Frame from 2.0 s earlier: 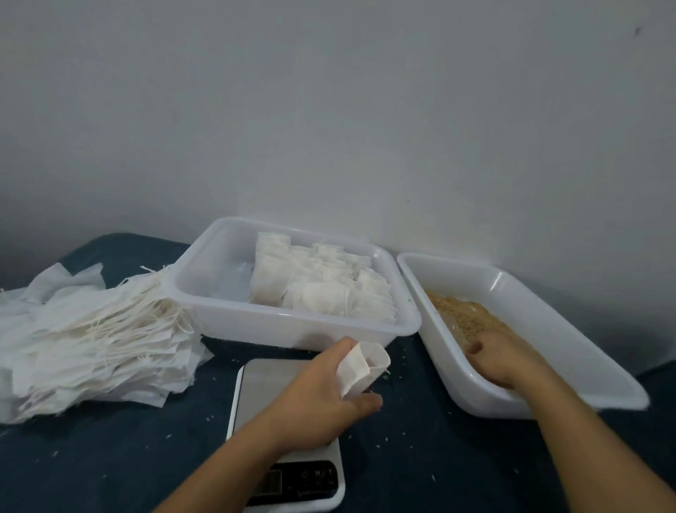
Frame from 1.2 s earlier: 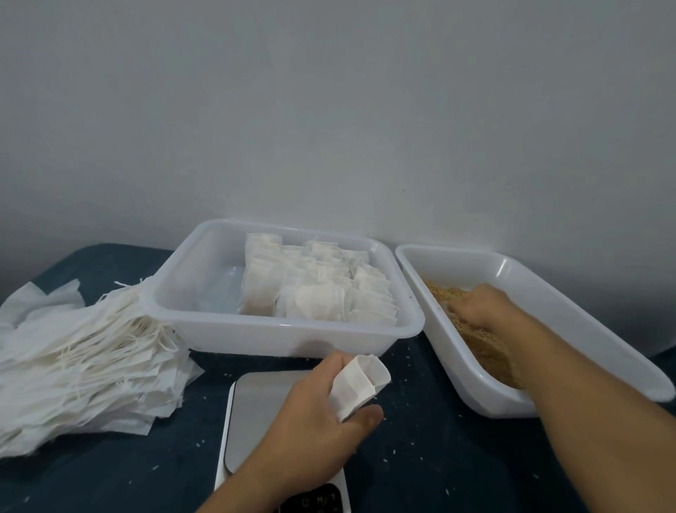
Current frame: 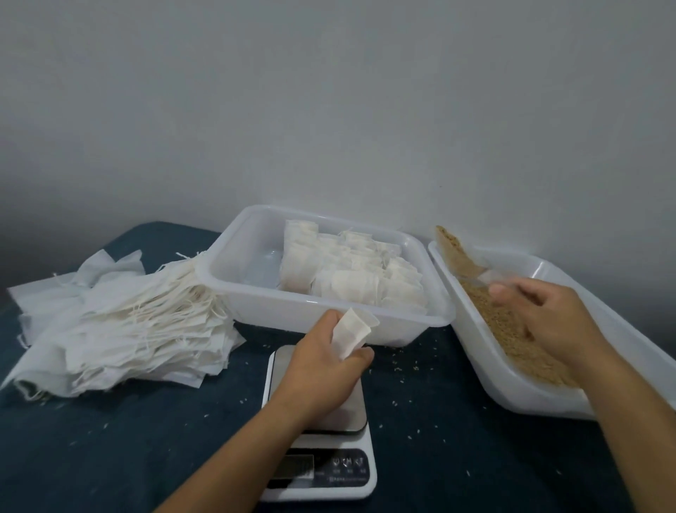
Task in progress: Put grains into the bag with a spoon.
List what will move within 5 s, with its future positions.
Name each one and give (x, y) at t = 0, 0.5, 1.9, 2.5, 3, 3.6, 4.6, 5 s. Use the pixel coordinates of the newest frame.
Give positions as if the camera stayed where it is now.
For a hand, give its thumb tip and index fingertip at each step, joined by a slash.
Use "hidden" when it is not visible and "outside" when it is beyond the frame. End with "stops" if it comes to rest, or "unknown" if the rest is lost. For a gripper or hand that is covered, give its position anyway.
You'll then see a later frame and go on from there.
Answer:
white drawstring filter bag: (352, 333) (328, 328) (337, 337) (334, 334) (326, 322) (335, 360) (377, 328) (414, 295)
clear plastic scoop: (465, 260) (420, 320) (412, 319) (415, 319) (410, 315) (339, 264) (393, 244) (433, 213)
left hand: (368, 345)/(358, 331) (343, 338)/(337, 325) (354, 347)/(343, 338) (352, 343)/(344, 332) (352, 331)/(349, 316) (365, 351)/(381, 355) (381, 361)/(385, 348) (409, 323)/(413, 312)
right hand: (492, 285)/(486, 287) (464, 337)/(448, 313) (449, 328)/(443, 312) (454, 332)/(448, 312) (465, 340)/(451, 321) (354, 333)/(367, 322) (402, 296)/(421, 296) (433, 264)/(447, 260)

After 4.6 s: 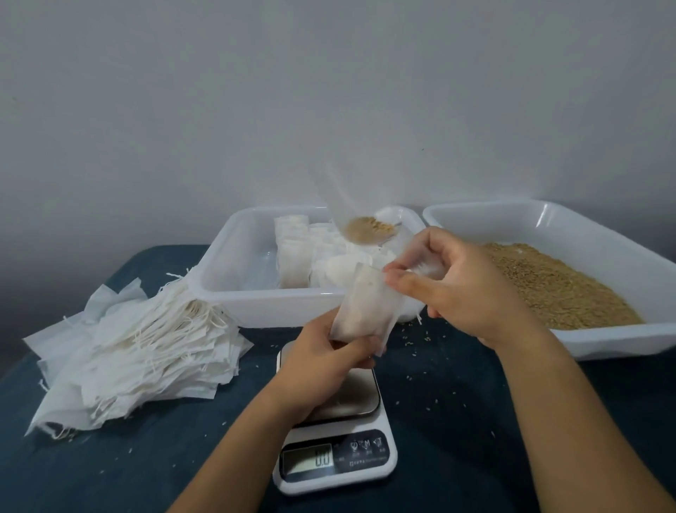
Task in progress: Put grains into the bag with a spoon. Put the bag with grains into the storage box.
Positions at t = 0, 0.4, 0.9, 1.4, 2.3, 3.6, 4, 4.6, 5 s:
white drawstring filter bag: (368, 308) (402, 268) (470, 237) (486, 239) (485, 234) (492, 245) (423, 262) (333, 302) (322, 309)
clear plastic scoop: (364, 220) (403, 179) (509, 167) (532, 182) (528, 183) (516, 127) (475, 145) (505, 290) (508, 275)
left hand: (378, 340)/(382, 327) (403, 296)/(406, 285) (471, 255)/(463, 244) (486, 254)/(481, 237) (481, 244)/(482, 230) (508, 282)/(485, 260) (450, 293)/(439, 273) (335, 290)/(342, 290) (325, 294)/(333, 293)
right hand: (385, 271)/(404, 267) (413, 231)/(427, 224) (501, 216)/(501, 217) (515, 223)/(512, 223) (515, 228)/(514, 227) (504, 197)/(527, 193) (476, 193)/(484, 208) (507, 297)/(518, 310) (515, 287)/(528, 295)

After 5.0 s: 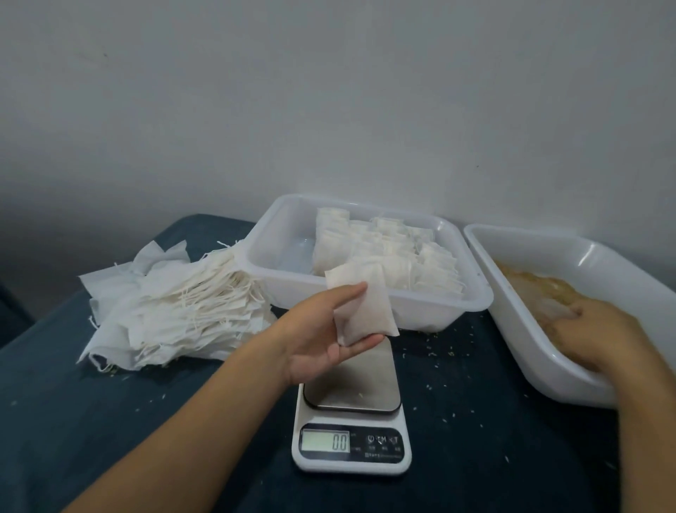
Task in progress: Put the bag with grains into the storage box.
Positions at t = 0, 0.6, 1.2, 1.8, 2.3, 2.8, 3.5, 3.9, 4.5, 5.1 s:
white drawstring filter bag: (362, 304) (343, 308) (346, 314) (343, 314) (338, 301) (359, 283) (379, 299) (386, 303) (401, 269) (477, 253)
clear plastic scoop: (547, 308) (427, 290) (413, 292) (420, 291) (528, 236) (547, 328) hidden hidden hidden (548, 334)
left hand: (370, 290)/(374, 291) (350, 328)/(351, 295) (339, 332)/(349, 310) (347, 330)/(349, 305) (360, 312)/(356, 297) (368, 268)/(378, 274) (393, 283)/(411, 288) (393, 283)/(406, 290) (392, 304)/(394, 288) (456, 277)/(459, 272)
right hand: (553, 321)/(564, 332) (500, 307)/(489, 280) (475, 300)/(458, 264) (483, 299)/(478, 269) (574, 273)/(571, 272) (550, 339)/(559, 350) (411, 238)/(406, 240) (404, 255)/(404, 263) (448, 226)/(442, 217) (500, 241)/(505, 241)

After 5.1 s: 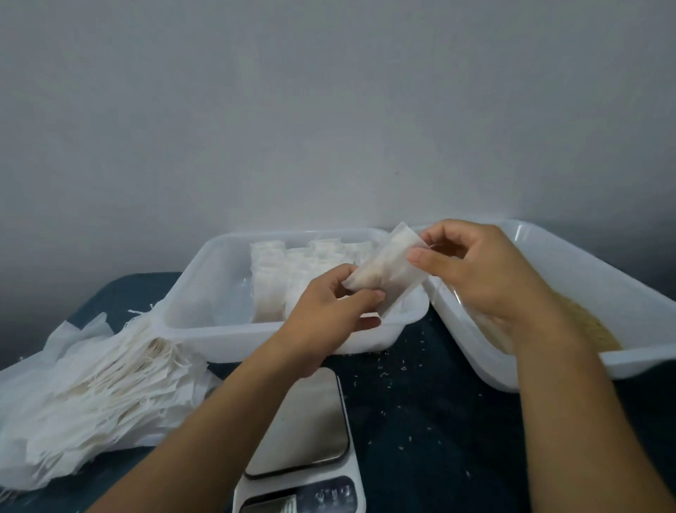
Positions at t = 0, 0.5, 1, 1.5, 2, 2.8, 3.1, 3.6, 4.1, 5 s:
white drawstring filter bag: (389, 269) (447, 251) (458, 254) (461, 255) (463, 256) (443, 291) (382, 292) (306, 324) (289, 402) (296, 394)
left hand: (376, 296)/(378, 290) (423, 265)/(428, 263) (432, 262)/(442, 260) (436, 263)/(447, 257) (440, 261)/(451, 255) (448, 330)/(442, 305) (406, 328)/(400, 303) (292, 318)/(297, 325) (269, 392)/(266, 396) (241, 368)/(242, 379)
right hand: (406, 253)/(411, 252) (469, 249)/(469, 252) (474, 253)/(475, 256) (474, 256)/(475, 262) (474, 259)/(475, 265) (435, 265)/(440, 253) (404, 259)/(396, 235) (337, 286)/(335, 290) (315, 369)/(312, 373) (351, 362)/(349, 373)

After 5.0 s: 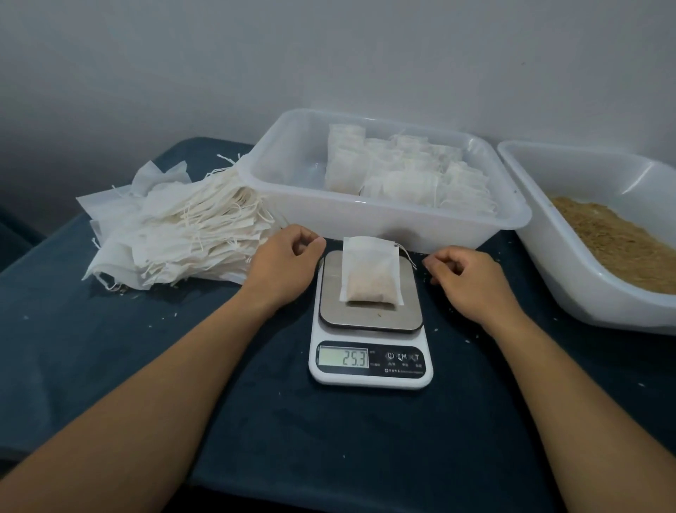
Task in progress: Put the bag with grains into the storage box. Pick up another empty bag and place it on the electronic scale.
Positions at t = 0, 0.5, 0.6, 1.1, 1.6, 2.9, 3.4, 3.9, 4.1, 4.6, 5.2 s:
white drawstring filter bag: (371, 272) (371, 272) (371, 272) (354, 217) (327, 149) (340, 180) stops
white drawstring filter bag: hidden hidden hidden hidden hidden (143, 197) (148, 157) (359, 226) (374, 243) (353, 219) (372, 229)
left hand: (319, 237)/(318, 247) (324, 237)/(324, 246) (327, 236)/(328, 250) (302, 214)/(321, 242) (304, 219)/(317, 241) unknown
right hand: (427, 258)/(425, 267) (421, 241)/(416, 258) (405, 238)/(400, 259) (368, 185)/(373, 199) (338, 130)/(343, 138) (145, 206)/(149, 189) (147, 129)/(152, 143) (378, 206)/(372, 193) (399, 218)/(390, 212) (380, 244)/(387, 211) (383, 247)/(388, 219)

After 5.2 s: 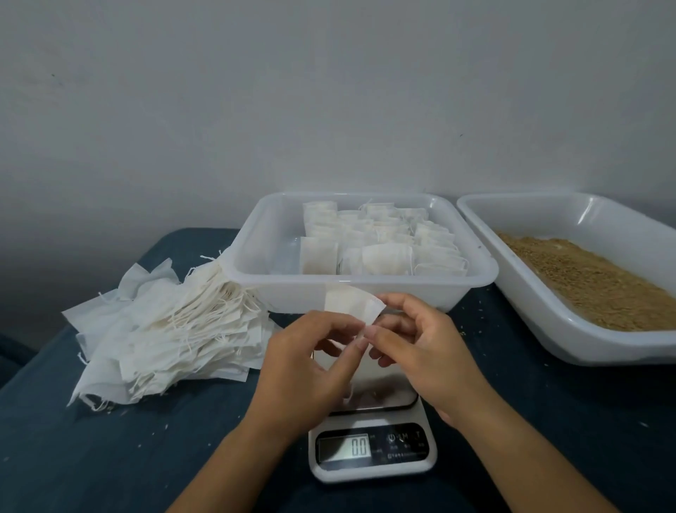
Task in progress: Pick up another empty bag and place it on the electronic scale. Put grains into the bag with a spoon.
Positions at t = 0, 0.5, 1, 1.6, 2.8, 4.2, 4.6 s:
clear plastic scoop: hidden hidden hidden hidden hidden (535, 258) (521, 248)
white drawstring filter bag: (352, 311) (355, 313) (361, 319) (348, 322) (409, 321) (479, 342) (459, 328)
left hand: (362, 336)/(362, 324) (360, 338)/(366, 326) (352, 331)/(344, 324) (347, 329)/(329, 324) (445, 352)/(436, 323) (519, 376)/(501, 333) (497, 359)/(475, 315)
right hand: (365, 327)/(365, 300) (365, 327)/(363, 302) (372, 330)/(373, 305) (362, 356)/(352, 337) (533, 225)/(529, 223) (547, 259)/(569, 256) (535, 246)/(550, 260)

